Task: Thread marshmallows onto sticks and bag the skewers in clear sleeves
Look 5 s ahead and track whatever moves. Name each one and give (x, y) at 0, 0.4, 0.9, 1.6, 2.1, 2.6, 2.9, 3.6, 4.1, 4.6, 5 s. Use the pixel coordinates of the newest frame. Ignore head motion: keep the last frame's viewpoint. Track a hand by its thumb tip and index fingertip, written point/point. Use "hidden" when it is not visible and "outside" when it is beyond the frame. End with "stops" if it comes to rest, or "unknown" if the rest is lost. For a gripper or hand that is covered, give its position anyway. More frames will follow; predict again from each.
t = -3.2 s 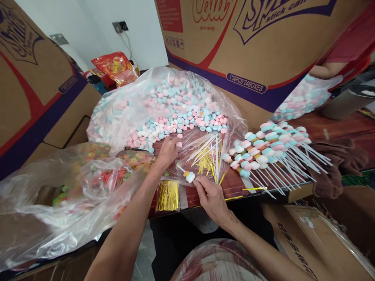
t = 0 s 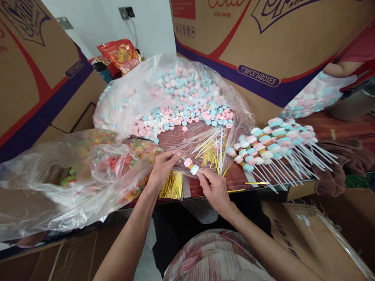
pink marshmallow: (188, 162) (190, 161) (189, 161) (196, 163) (196, 160) (194, 161) (194, 160) (195, 160) (193, 161) stops
orange gummy ring: (179, 155) (186, 157) (185, 158) (193, 160) (194, 156) (191, 157) (191, 157) (192, 156) (190, 157) stops
pink marshmallow: hidden hidden hidden hidden hidden hidden (171, 114) (184, 151) (179, 151) (182, 151) (184, 154)
left hand: (183, 153)/(183, 153) (183, 155)/(183, 146) (184, 156)/(180, 147) (194, 158)/(193, 153) (182, 127)/(184, 130) (174, 124)/(174, 122) (175, 124)/(175, 117) (183, 153)/(188, 152) (183, 151)/(183, 147) (186, 153)/(186, 146) (184, 156)/(188, 149)
right hand: (199, 173)/(196, 178) (202, 173)/(199, 181) (200, 173)/(199, 180) (205, 170)/(204, 179) (204, 169)/(202, 178) (203, 170)/(200, 177) (203, 170)/(201, 176) (204, 170)/(202, 178) stops

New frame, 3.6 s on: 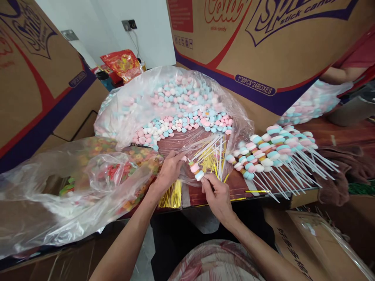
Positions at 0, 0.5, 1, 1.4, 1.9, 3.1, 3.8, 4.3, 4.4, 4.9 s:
white skewer stick: (199, 176) (198, 176) (197, 177) (196, 177) (197, 176) (310, 139) hidden hidden hidden hidden
left hand: (182, 160)/(188, 159) (183, 159)/(182, 155) (185, 161)/(186, 154) (183, 163)/(188, 157) (185, 167)/(191, 162) (164, 173)/(164, 168) (171, 159)/(176, 159) (167, 150)/(173, 147) (167, 135)/(172, 133) (172, 145)/(176, 147)
right hand: (203, 179)/(202, 187) (202, 180)/(202, 189) (201, 180)/(202, 190) (200, 180)/(200, 189) (201, 179)/(201, 188) (309, 139)/(307, 143) (204, 158)/(200, 159) unknown

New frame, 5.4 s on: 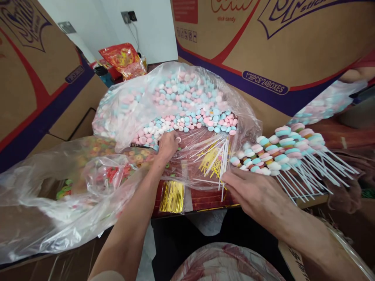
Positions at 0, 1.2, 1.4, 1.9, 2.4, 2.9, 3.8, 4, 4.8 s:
blue and pink marshmallow: hidden hidden hidden hidden (186, 153) (186, 153) (183, 155) (185, 160) (197, 177)
left hand: (179, 138)/(179, 138) (167, 134)/(168, 132) (168, 132)/(170, 131) (166, 132)/(171, 129) (180, 152)/(186, 152) (184, 153)/(188, 152) (187, 156)/(185, 150) (188, 161)/(186, 155) (187, 179)/(193, 171)
right hand: (233, 183)/(226, 186) (210, 181)/(211, 184) (210, 180)/(211, 184) (211, 180)/(211, 184) (211, 181)/(212, 185) (211, 181)/(212, 185) (207, 180)/(208, 190) (204, 182)/(202, 190) (201, 183)/(200, 190)

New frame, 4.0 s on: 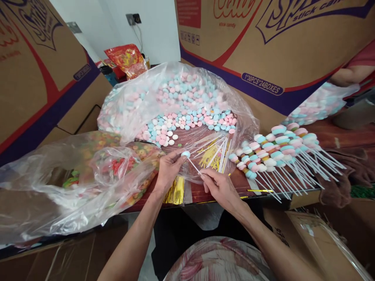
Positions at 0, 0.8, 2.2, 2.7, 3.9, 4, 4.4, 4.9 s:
blue and pink marshmallow: (186, 155) (196, 171) (198, 169) (198, 169) (195, 169) (196, 170) (194, 171) (204, 170)
green gummy ring: hidden hidden hidden hidden (183, 155) (184, 157) (185, 160) (200, 165)
left hand: (189, 155)/(187, 150) (187, 173)/(193, 165) (168, 170)/(175, 169) (173, 143)/(178, 143) (187, 157)/(186, 152) (187, 157)/(187, 152) (185, 159)/(185, 156) (203, 153)/(202, 158)
right hand: (203, 176)/(201, 183) (201, 176)/(199, 183) (204, 179)/(198, 177) (204, 180)/(198, 176) (203, 180)/(196, 176) (203, 180)/(197, 176) (201, 182)/(195, 177) (207, 179)/(202, 175)

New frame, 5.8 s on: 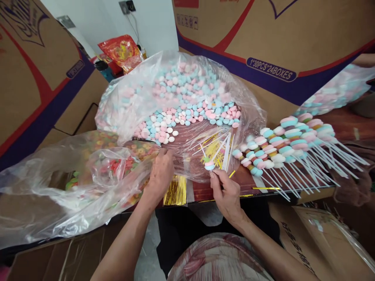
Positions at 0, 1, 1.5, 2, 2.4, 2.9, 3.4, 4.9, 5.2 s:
white skewer stick: (208, 163) (206, 164) (205, 164) (205, 164) (204, 164) (203, 164) (201, 167) (201, 172) (206, 165)
blue and pink marshmallow: (209, 165) (207, 166) (206, 167) (206, 166) (206, 166) (205, 166) (202, 168) (202, 173) (208, 167)
green gummy ring: (207, 161) (204, 161) (203, 161) (203, 161) (203, 161) (201, 161) (198, 163) (199, 169) (205, 162)
white marshmallow: (175, 133) (175, 133) (181, 143) (188, 154) (185, 153) (186, 153) (182, 153) (196, 165) (203, 156)
left hand: (171, 157)/(176, 156) (170, 139)/(174, 139) (176, 133)/(180, 132) (187, 151)/(187, 151) (183, 150)/(183, 144) (186, 152)/(188, 148) (184, 156)/(185, 149) (191, 171)/(200, 161) (188, 154)/(196, 149)
right hand: (213, 175)/(209, 175) (211, 177)/(206, 175) (211, 177)/(206, 174) (211, 177)/(206, 175) (210, 177)/(206, 176) (210, 177)/(206, 175) (207, 178)/(203, 178) (207, 180)/(203, 185) (212, 175)/(207, 178)

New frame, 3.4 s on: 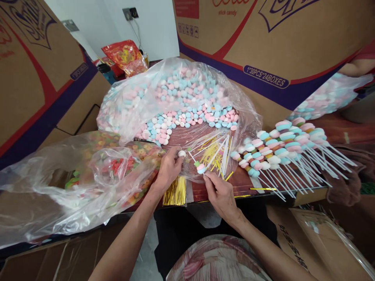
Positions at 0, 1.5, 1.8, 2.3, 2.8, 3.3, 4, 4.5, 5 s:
white marshmallow: (182, 154) (196, 166) (202, 157) (200, 157) (198, 157) (193, 160) (197, 164) stops
green gummy ring: (190, 149) (190, 149) (190, 149) (190, 149) (188, 149) (187, 153) (193, 160) stops
left hand: (183, 157)/(184, 150) (190, 171)/(199, 161) (188, 155)/(195, 150) (186, 148)/(189, 148) (190, 147)/(190, 150) (189, 151)/(189, 154) (191, 153)/(190, 162) (167, 140)/(167, 142) (176, 148)/(178, 148)

